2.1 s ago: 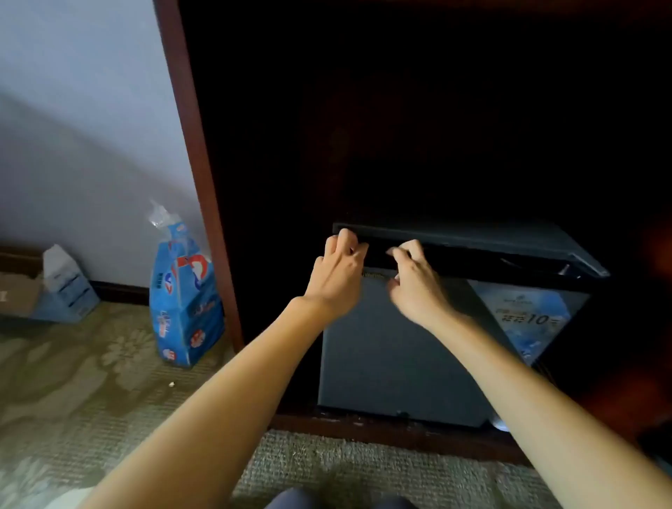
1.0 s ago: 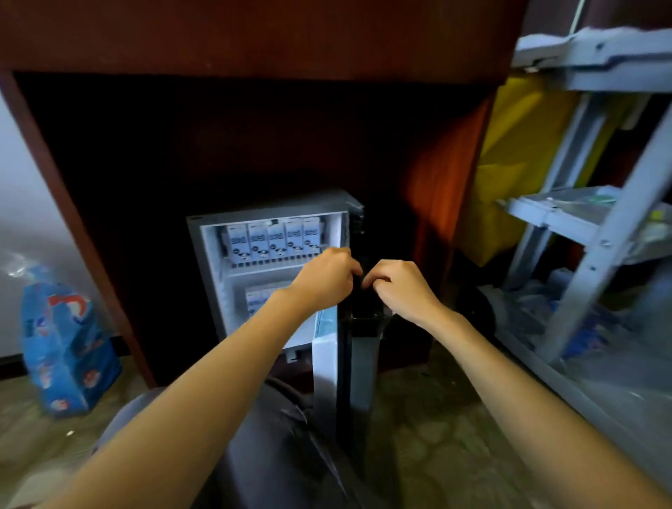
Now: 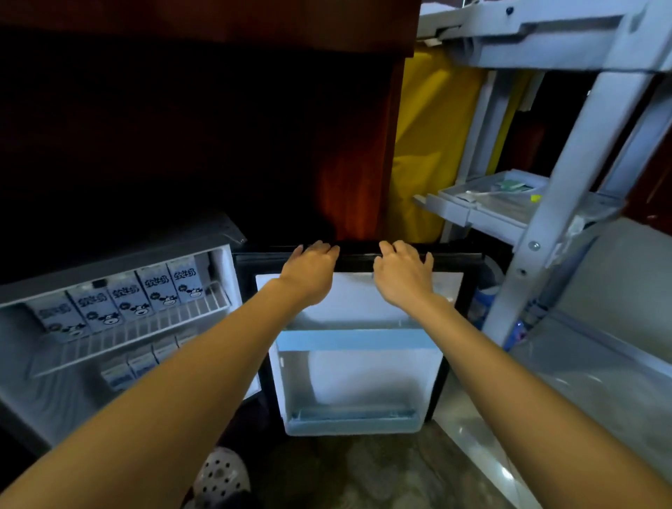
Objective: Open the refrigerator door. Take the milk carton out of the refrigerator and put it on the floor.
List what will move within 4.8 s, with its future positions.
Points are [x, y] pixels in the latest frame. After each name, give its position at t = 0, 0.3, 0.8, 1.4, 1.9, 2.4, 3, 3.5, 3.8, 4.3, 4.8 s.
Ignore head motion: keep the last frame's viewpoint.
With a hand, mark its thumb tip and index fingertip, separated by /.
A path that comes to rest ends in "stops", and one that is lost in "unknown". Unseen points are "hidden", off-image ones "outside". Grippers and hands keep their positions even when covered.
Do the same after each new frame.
mini fridge door: [357, 341] [357, 325] [358, 320] [383, 311] stops
blue and white milk carton: [60, 317] [60, 317] [60, 317] [60, 317] [57, 315] [54, 312] [21, 329] [145, 413] outside outside outside
blue and white milk carton: [186, 278] [186, 278] [186, 278] [186, 278] [186, 275] [196, 270] [184, 285] [276, 359] [420, 496] outside outside
left hand: [317, 266]/[334, 237] [319, 252]/[330, 223] [295, 248]/[305, 223] [80, 352]/[90, 358] [90, 329]/[56, 328] [93, 322]/[52, 313] [71, 335]/[28, 328] [197, 385]/[179, 365] [368, 491]/[338, 452] outside outside
right hand: [383, 255]/[383, 245] [370, 234]/[367, 223] [352, 237]/[350, 220] [173, 324]/[170, 319] [175, 295]/[207, 281] [184, 291]/[208, 276] [172, 314]/[192, 295] [254, 385]/[279, 351] outside/[428, 482] outside outside

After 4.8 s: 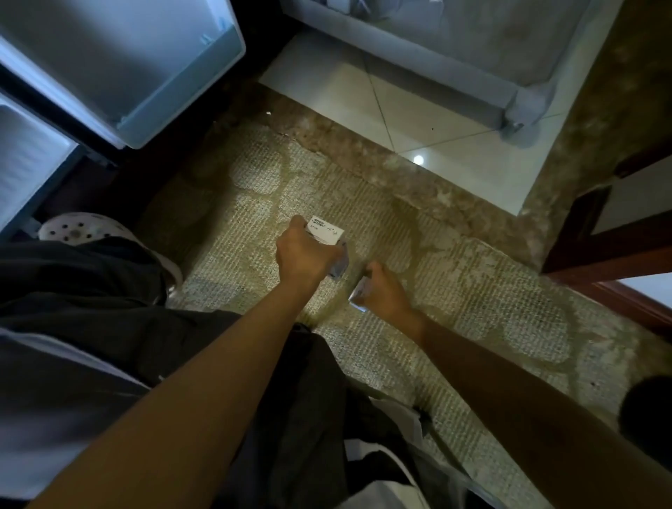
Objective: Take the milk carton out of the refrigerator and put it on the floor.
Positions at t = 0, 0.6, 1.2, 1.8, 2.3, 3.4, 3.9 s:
blue and white milk carton: [328, 241] [397, 223] [399, 236] [397, 243] stops
left hand: [344, 242]/[318, 233] [376, 222]/[367, 209] [358, 227]/[355, 226] outside outside outside outside
right hand: [350, 300]/[366, 268] [392, 235]/[399, 218] [397, 240]/[419, 215] [103, 71]/[105, 62] outside outside outside

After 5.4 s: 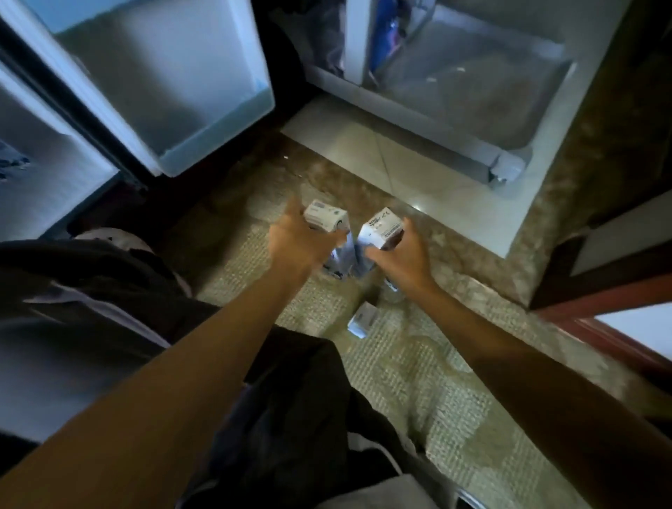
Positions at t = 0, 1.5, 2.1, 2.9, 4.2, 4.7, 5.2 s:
blue and white milk carton: [330, 233] [415, 288] [430, 287] [415, 293] stops
blue and white milk carton: [378, 235] [403, 348] stops
left hand: [343, 224]/[309, 206] [419, 306]/[417, 273] [414, 281]/[406, 275] [325, 179]/[325, 177] outside outside outside
right hand: [362, 249]/[382, 227] [399, 310]/[407, 279] [419, 294]/[438, 281] [360, 198]/[363, 181] outside outside outside

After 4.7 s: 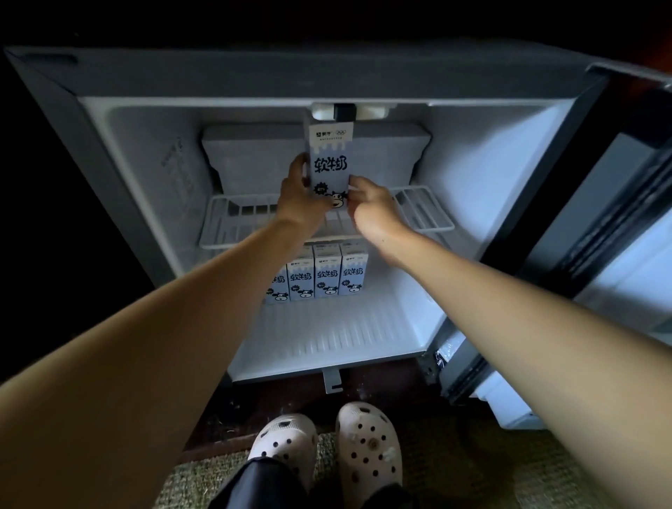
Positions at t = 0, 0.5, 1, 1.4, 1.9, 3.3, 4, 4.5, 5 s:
blue and white milk carton: [331, 163] [373, 206] outside outside outside hidden hidden hidden hidden
blue and white milk carton: [277, 283] [277, 283] [277, 283] [277, 283] [277, 283] [277, 283] [277, 283] [278, 267] [286, 298]
blue and white milk carton: [353, 268] [353, 268] [353, 268] [353, 268] [353, 268] [353, 268] [353, 268] [347, 262] [355, 293]
left hand: [337, 203]/[315, 158] [357, 241]/[338, 213] outside outside outside [580, 476]/[544, 408] [275, 318]/[278, 294] [283, 293]/[276, 249] [273, 301]/[274, 265]
right hand: [358, 212]/[337, 176] [386, 261]/[363, 225] outside outside outside [665, 490]/[624, 441] [349, 307]/[346, 272] [349, 286]/[349, 244] [367, 306]/[357, 268]

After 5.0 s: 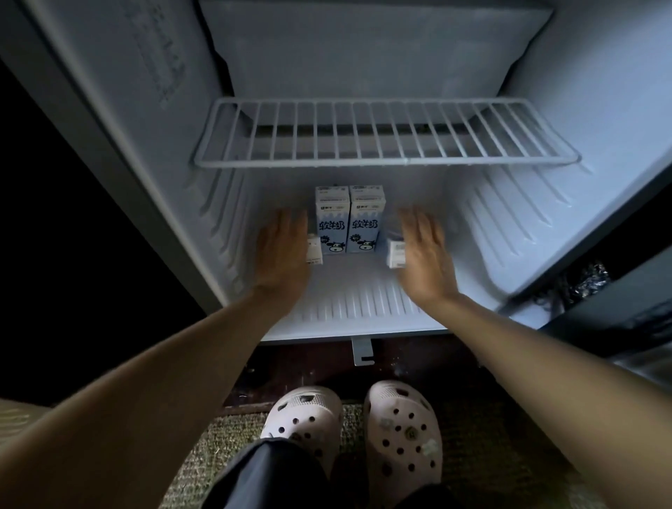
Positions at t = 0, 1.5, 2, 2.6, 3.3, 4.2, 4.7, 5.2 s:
blue and white milk carton: [397, 250] hidden hidden outside outside stops

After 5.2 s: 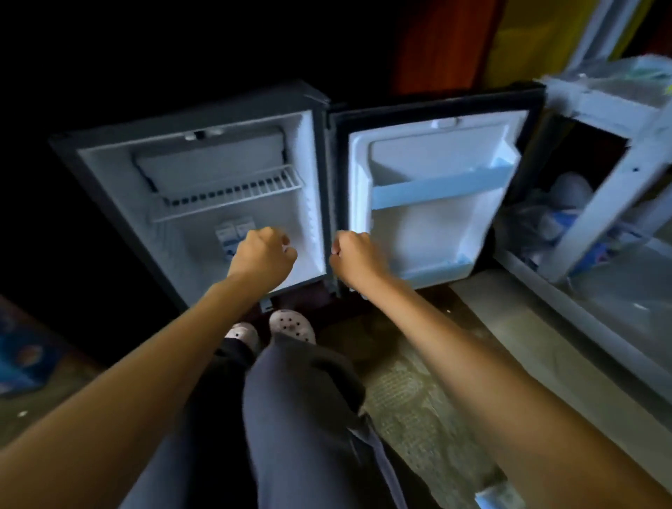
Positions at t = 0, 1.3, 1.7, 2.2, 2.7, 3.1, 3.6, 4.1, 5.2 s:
blue and white milk carton: [228, 237] [228, 237] [237, 252] [242, 252] [405, 303] [598, 473] outside outside outside
blue and white milk carton: [245, 229] [240, 235] [250, 253] [273, 253] [446, 306] [664, 491] outside outside outside
left hand: [284, 246]/[282, 243] [223, 252]/[223, 229] [230, 255]/[231, 242] [243, 258]/[237, 251] [409, 304]/[394, 291] [588, 468]/[592, 433] outside outside outside
right hand: [342, 253]/[339, 251] [257, 244]/[242, 221] [260, 261]/[250, 248] [275, 256]/[277, 244] [442, 310]/[455, 297] [648, 483]/[671, 465] outside outside outside

